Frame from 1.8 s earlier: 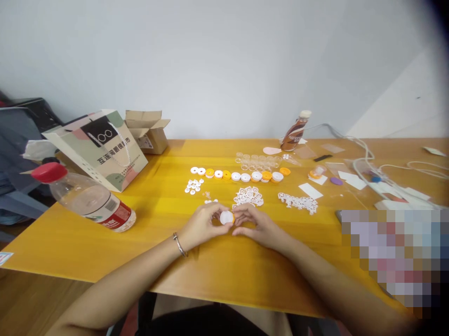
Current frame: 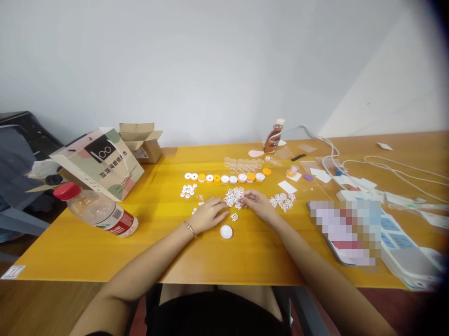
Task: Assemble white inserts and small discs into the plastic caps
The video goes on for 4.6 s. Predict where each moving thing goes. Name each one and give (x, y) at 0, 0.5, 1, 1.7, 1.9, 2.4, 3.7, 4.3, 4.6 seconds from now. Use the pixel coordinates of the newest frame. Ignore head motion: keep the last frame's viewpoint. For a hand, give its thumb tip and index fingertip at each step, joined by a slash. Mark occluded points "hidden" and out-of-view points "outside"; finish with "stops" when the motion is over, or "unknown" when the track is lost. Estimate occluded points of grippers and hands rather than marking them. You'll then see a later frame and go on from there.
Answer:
white perforated insert: (234, 217) (236, 216) (220, 199) (222, 204) (223, 206) (223, 205) (229, 198) stops
white perforated insert: (242, 200) (238, 203) (224, 201) (224, 206) (225, 207) (224, 208) (232, 195) (234, 199) (232, 196)
left hand: (228, 213)/(231, 209) (240, 221)/(238, 218) (219, 200)/(223, 196) (220, 203)/(227, 201) (221, 205)/(229, 202) (221, 204)/(229, 202) (225, 197)/(228, 193) (222, 201)/(225, 201) (222, 196)/(220, 195)
right hand: (241, 198)/(244, 197) (238, 199)/(241, 200) (227, 199)/(225, 199) (227, 203)/(224, 205) (227, 204)/(223, 206) (227, 205)/(224, 207) (233, 199)/(231, 194) (237, 195)/(238, 192) (234, 197)/(235, 193)

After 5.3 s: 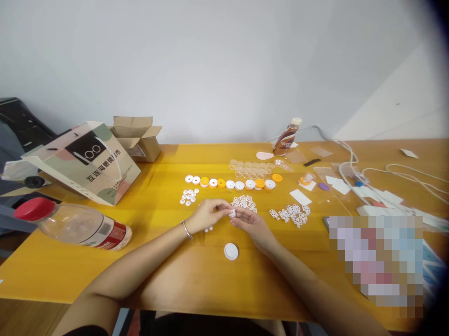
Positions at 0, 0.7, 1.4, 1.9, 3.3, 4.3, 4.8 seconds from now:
orange cap with white liner: (231, 251) (231, 251) (231, 251) (231, 251) (231, 251) (231, 242) (230, 225)
white perforated insert: (232, 214) (232, 214) (232, 215) (233, 215) (233, 213) (225, 205) (227, 219)
left hand: (231, 211)/(232, 211) (231, 209)/(233, 211) (232, 210)/(232, 210) (232, 214)/(238, 210) (232, 214)/(232, 207) (226, 206)/(225, 203) (228, 221)/(230, 219)
right hand: (233, 220)/(232, 210) (233, 220)/(232, 211) (234, 218)/(233, 212) (237, 215)/(234, 211) (236, 216)/(236, 213) (229, 251)/(230, 240) (227, 230)/(227, 223)

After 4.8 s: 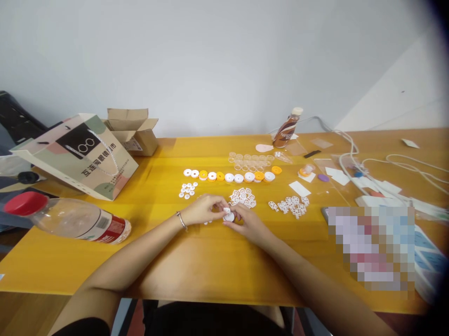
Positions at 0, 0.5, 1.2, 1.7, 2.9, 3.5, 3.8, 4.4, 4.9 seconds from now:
orange cap with white liner: (229, 217) (229, 217) (229, 218) (235, 209) (235, 207) (236, 209) (235, 213) (232, 213) (230, 216)
clear plastic cap: (232, 161) (232, 161) (232, 161) (232, 161) (227, 190) (233, 201) (234, 204) (230, 205) (229, 210)
left hand: (227, 213)/(229, 211) (228, 217)/(229, 216) (227, 218)/(228, 216) (227, 179)/(229, 175) (232, 199)/(233, 186) (235, 206)/(235, 197) (232, 204)/(239, 195) (231, 205)/(240, 192) (225, 209)/(238, 202)
right hand: (226, 222)/(226, 215) (226, 222)/(226, 216) (227, 224)/(226, 212) (233, 214)/(233, 207) (234, 214)/(232, 201) (236, 212)/(232, 205) (240, 214)/(234, 217) (233, 214)/(231, 217) (231, 217)/(229, 221)

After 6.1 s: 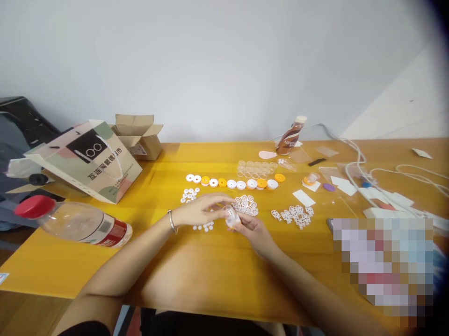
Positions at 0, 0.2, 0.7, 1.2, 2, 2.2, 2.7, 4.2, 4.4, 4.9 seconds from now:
orange cap with white liner: (234, 221) (235, 221) (236, 219) (236, 220) (234, 221) (234, 223) (236, 221) (303, 181) stops
clear plastic cap: (232, 216) (233, 216) (234, 213) (235, 212) (232, 213) (231, 216) (235, 215) (308, 180) stops
left hand: (229, 216)/(238, 206) (231, 215)/(235, 213) (236, 212)/(237, 206) (233, 214)/(237, 195) (226, 211)/(237, 201) (234, 216)/(232, 214) (240, 224)/(241, 205) (215, 228)/(221, 214) (187, 198)/(187, 194) (185, 198)/(185, 200)
right hand: (233, 224)/(228, 217) (234, 225)/(229, 215) (236, 222)/(233, 214) (240, 219)/(233, 214) (236, 219)/(229, 217) (236, 223)/(229, 221) (237, 227)/(234, 219) (301, 183)/(311, 177) (269, 197)/(270, 195) (239, 231)/(244, 237)

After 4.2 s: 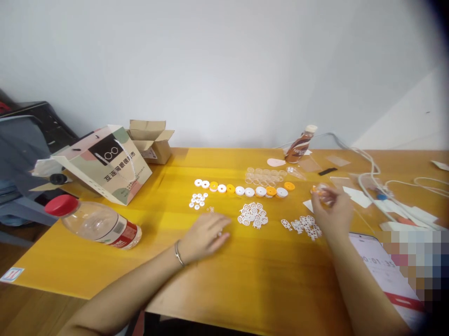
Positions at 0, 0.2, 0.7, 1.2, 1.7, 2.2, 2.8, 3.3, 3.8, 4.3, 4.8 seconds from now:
small white disc: hidden (193, 201) (194, 201) (233, 239) (234, 239) (234, 239) (234, 239) hidden hidden hidden hidden
large white disc with hole: (198, 183) (198, 183) (198, 183) (198, 183) (198, 183) (199, 182) (230, 231) (235, 239) stops
small white peg: hidden hidden hidden hidden hidden hidden hidden hidden (211, 218) (212, 219) (222, 225)
left hand: (226, 235)/(231, 221) (197, 203)/(196, 199) (195, 203)/(195, 205) (234, 239)/(232, 239) (224, 224)/(226, 217) (200, 186)/(200, 177) (232, 241)/(236, 228) (237, 252)/(240, 231) (207, 209)/(206, 211) (207, 210)/(206, 212) (229, 236)/(229, 236)
right hand: (314, 193)/(324, 188) (281, 206)/(281, 204) (250, 240)/(255, 246) (242, 245)/(246, 244) (242, 247)/(245, 243) (243, 246)/(247, 243) (243, 247)/(247, 244) (243, 248)/(246, 244) (243, 247)/(247, 244) (243, 246)/(248, 244) (239, 249)/(237, 238)

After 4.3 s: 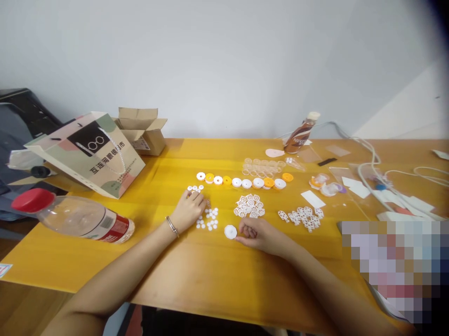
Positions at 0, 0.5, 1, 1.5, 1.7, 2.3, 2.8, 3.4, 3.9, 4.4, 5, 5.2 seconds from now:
small white peg: (207, 211) (217, 217) (229, 224) (229, 223) (229, 222) (230, 221) (232, 220) (232, 220) (232, 220) (232, 220) hidden hidden
left hand: (202, 203)/(202, 205) (224, 229)/(225, 229) (228, 227)/(229, 226) (229, 228)/(231, 227) (228, 229)/(233, 227) (224, 228)/(230, 224) (225, 235)/(233, 224) (226, 236)/(233, 224) (226, 236)/(233, 225) (228, 232)/(234, 225) (231, 225)/(231, 225) (229, 224)/(230, 223)
right hand: (238, 238)/(243, 237) (234, 241)/(233, 230) (235, 234)/(231, 225) (234, 234)/(231, 224) (234, 233)/(231, 224) (235, 231)/(231, 222) (236, 230)/(234, 225) (237, 229)/(232, 225) (238, 229)/(230, 227) (238, 231)/(231, 226) (233, 232)/(228, 229) (234, 230)/(229, 224)

